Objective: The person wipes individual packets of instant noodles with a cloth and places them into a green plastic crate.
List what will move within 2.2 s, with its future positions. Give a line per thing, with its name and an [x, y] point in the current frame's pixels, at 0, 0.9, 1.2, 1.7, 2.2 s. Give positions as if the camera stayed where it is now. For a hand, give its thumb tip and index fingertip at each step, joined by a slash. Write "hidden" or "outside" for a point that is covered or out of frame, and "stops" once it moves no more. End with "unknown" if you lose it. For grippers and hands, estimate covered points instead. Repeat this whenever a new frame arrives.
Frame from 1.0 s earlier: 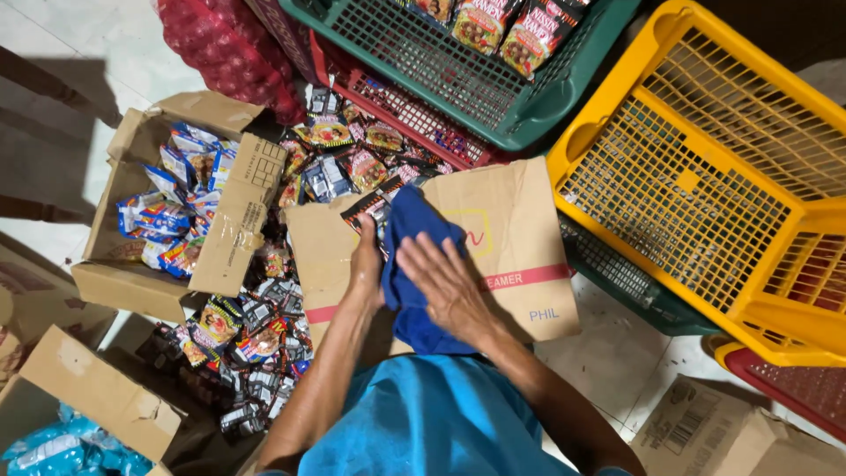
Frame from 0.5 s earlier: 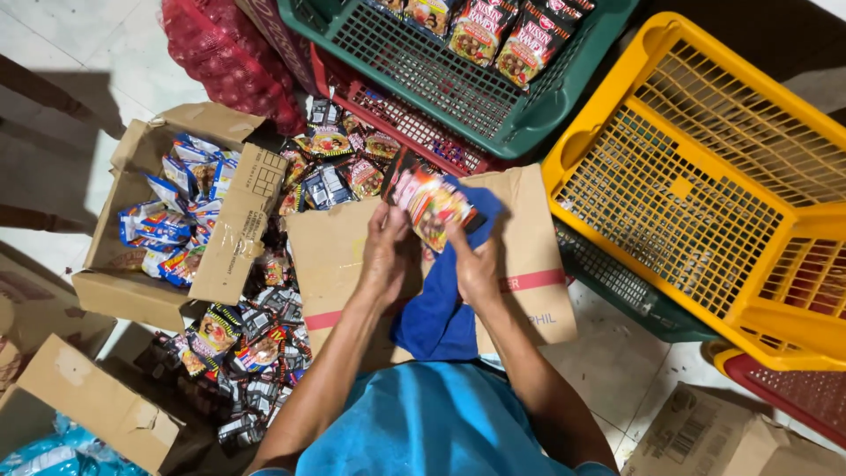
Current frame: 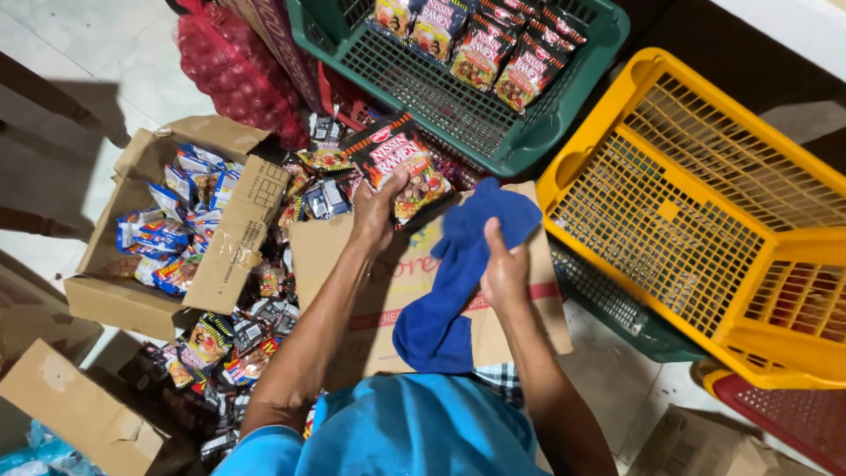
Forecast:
black and red Nissin Ramen packet: [399, 168] [421, 193] [417, 197] [412, 186] [423, 195]
blue cloth: [456, 271] [441, 282] stops
left hand: [405, 173]/[402, 161] [398, 184]/[429, 187] [402, 187]/[427, 197] [379, 179]/[420, 175] [408, 192]/[428, 183]
right hand: [484, 222]/[480, 209] [441, 224]/[435, 179] [424, 204]/[427, 167] [446, 233]/[434, 186] [461, 234]/[465, 188]

